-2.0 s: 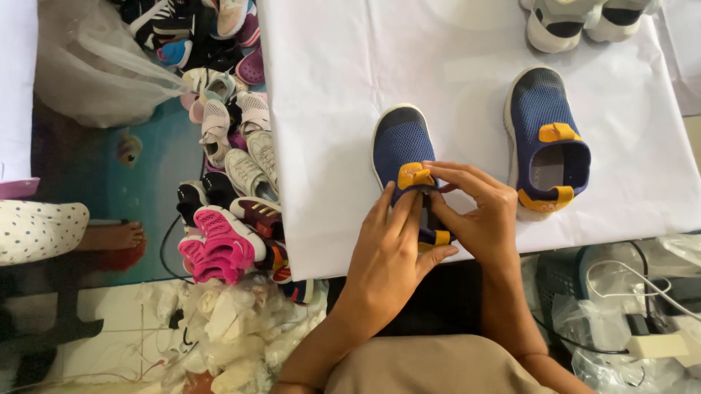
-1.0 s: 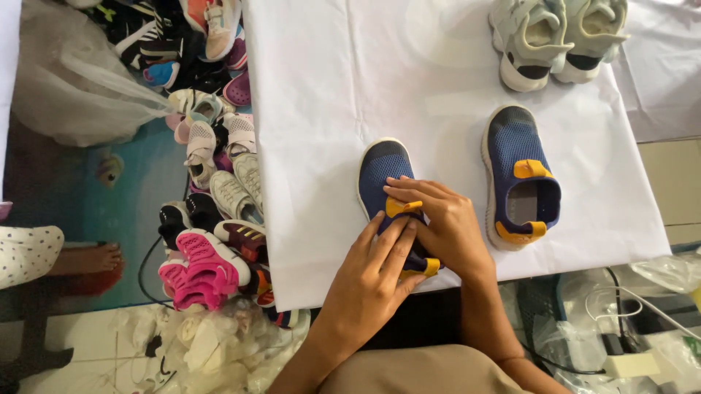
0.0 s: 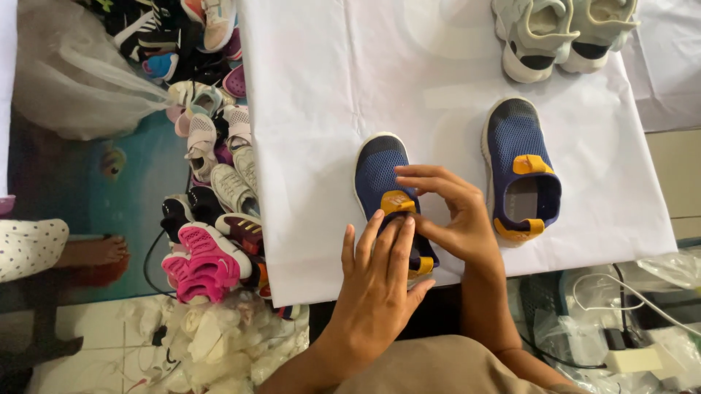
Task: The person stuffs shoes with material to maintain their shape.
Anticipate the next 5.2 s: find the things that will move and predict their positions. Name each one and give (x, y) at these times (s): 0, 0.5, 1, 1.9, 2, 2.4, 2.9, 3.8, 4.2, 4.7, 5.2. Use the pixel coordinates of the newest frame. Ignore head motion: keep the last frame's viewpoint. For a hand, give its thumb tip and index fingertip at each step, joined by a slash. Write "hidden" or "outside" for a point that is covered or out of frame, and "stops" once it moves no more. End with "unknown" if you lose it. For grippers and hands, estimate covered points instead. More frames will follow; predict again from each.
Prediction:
blue slip-on shoe with yellow tabs: (394, 200) (392, 198) (392, 196) (412, 194) (404, 200) (402, 204) (402, 204) (401, 203) (397, 207) (389, 196) (388, 195)
left hand: (432, 281)/(409, 221) (459, 264)/(405, 255) (454, 262)/(401, 206) (454, 287)/(415, 220) (440, 278)/(406, 230) (414, 272)/(393, 243) (435, 260)/(400, 232) (387, 233)/(363, 210) (381, 230)/(369, 188) (372, 221)/(370, 187) (383, 214)/(367, 188)
right hand: (408, 221)/(399, 184) (413, 194)/(411, 173) (404, 194)/(404, 170) (432, 184)/(400, 173) (424, 185)/(400, 179) (422, 188)/(399, 184) (425, 191)/(393, 183) (422, 186)/(391, 184) (428, 183)/(400, 198) (393, 210)/(411, 161) (390, 204)/(393, 185)

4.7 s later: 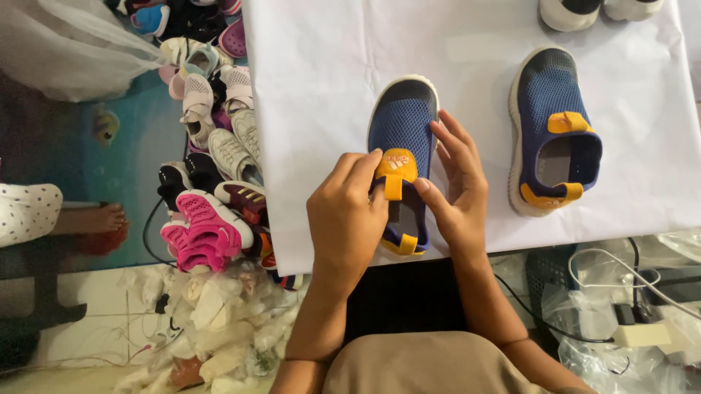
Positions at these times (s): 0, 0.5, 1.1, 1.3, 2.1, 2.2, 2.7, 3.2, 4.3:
left hand: (380, 190)/(381, 151) (393, 182)/(377, 151) (402, 166)/(399, 160) (405, 152)/(404, 157) (402, 159)/(410, 161) (390, 165)/(396, 160) (401, 167)/(390, 122) (395, 172)/(390, 123) (386, 175)/(373, 107)
right hand: (406, 177)/(427, 122) (401, 171)/(406, 150) (416, 148)/(416, 139) (415, 159)/(414, 143) (404, 176)/(406, 142) (407, 171)/(407, 140) (404, 164)/(405, 139) (411, 165)/(407, 141) (413, 168)/(413, 146)

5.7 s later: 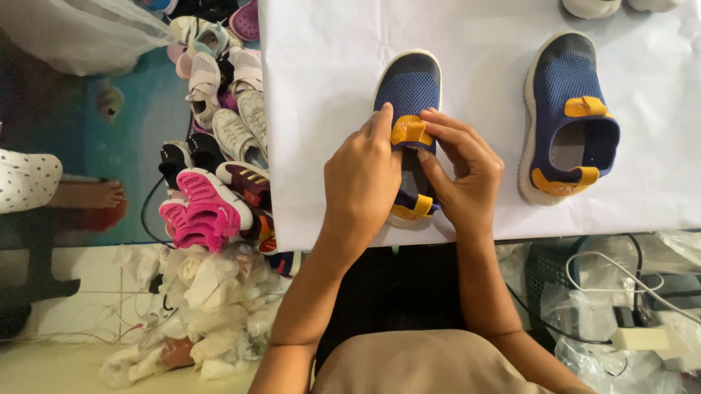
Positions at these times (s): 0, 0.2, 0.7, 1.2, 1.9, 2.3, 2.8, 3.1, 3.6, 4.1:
blue slip-on shoe with yellow tabs: (410, 134) (409, 133) (399, 169) (401, 167) (401, 161) stops
left hand: (392, 155)/(386, 108) (390, 159)/(383, 111) (379, 186)/(380, 141) (396, 202)/(382, 207) (401, 223)/(406, 207) (399, 222)/(401, 188) (397, 220)/(396, 174) (400, 222)/(400, 180) (412, 223)/(406, 178) (412, 226)/(408, 185)
right hand: (415, 149)/(423, 126) (411, 155)/(424, 124) (404, 182)/(410, 136) (416, 158)/(416, 137) (421, 156)/(431, 146) (413, 166)/(404, 152) (412, 200)/(394, 151) (415, 190)/(401, 149) stops

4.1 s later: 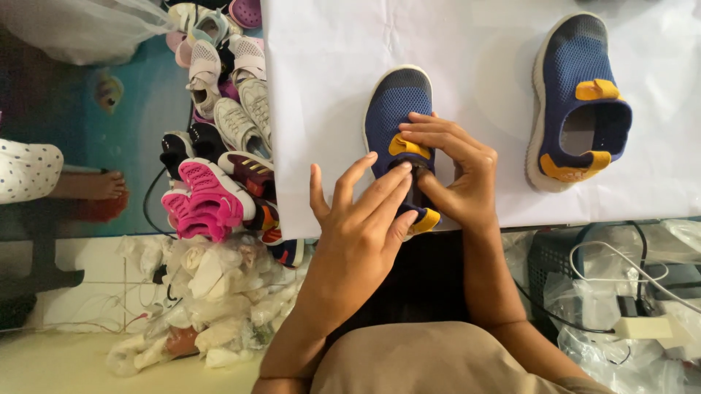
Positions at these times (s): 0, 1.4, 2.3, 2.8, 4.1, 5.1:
blue slip-on shoe with yellow tabs: (403, 147) (405, 150) (411, 142) (416, 129) (444, 135) (446, 144)
left hand: (416, 217)/(411, 175) (402, 181)/(390, 140) (403, 176)/(387, 127) (471, 227)/(426, 179) (482, 236)/(426, 152) (483, 237)/(448, 204)
right hand: (420, 175)/(406, 138) (414, 145)/(396, 108) (461, 139)/(478, 89) (465, 112)/(453, 91) (477, 98)/(430, 93) (479, 105)/(419, 108)

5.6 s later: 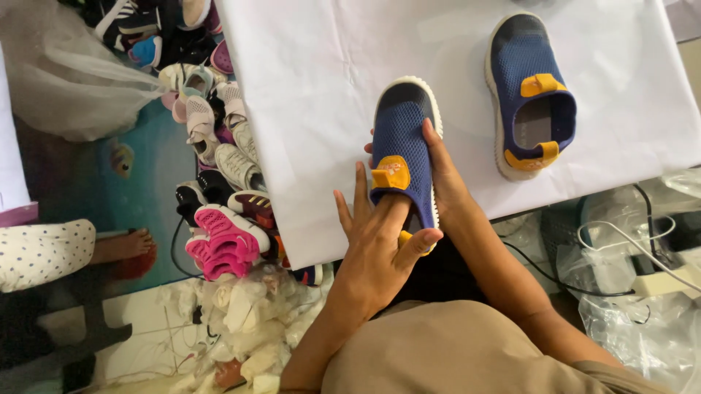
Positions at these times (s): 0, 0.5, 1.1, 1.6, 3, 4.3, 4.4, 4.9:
blue slip-on shoe with yellow tabs: (404, 164) (398, 163) (395, 165) (400, 168) (379, 162) stops
left hand: (439, 234)/(414, 191) (432, 234)/(405, 183) (458, 261)/(407, 184) (463, 269)/(406, 203) (439, 231)/(389, 200) (409, 222)/(380, 204) (414, 220)/(383, 205) (413, 211)/(380, 188)
right hand: (431, 123)/(381, 131) (416, 127)/(387, 133) (415, 129)/(382, 128) (440, 113)/(365, 124) (389, 159)/(388, 152) (395, 184)/(386, 155) (394, 184)/(385, 155) (398, 200)/(381, 158)

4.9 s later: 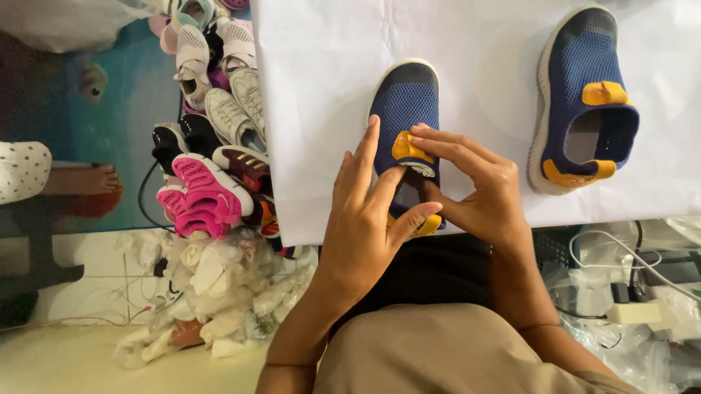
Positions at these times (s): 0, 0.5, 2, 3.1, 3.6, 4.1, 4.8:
blue slip-on shoe with yellow tabs: (407, 143) (409, 140) (402, 141) (404, 153) (419, 172) (430, 177) (423, 125)
left hand: (443, 209)/(406, 177) (441, 204)/(401, 165) (458, 227)/(409, 163) (376, 109)/(365, 80) (389, 178)/(393, 140) (399, 176)/(404, 151) (405, 157)/(356, 101)
right hand: (421, 192)/(415, 143) (436, 182)/(422, 138) (425, 185)/(422, 135) (418, 155)/(404, 118) (426, 174)/(425, 142) (446, 154)/(454, 139) (440, 121)/(456, 103)

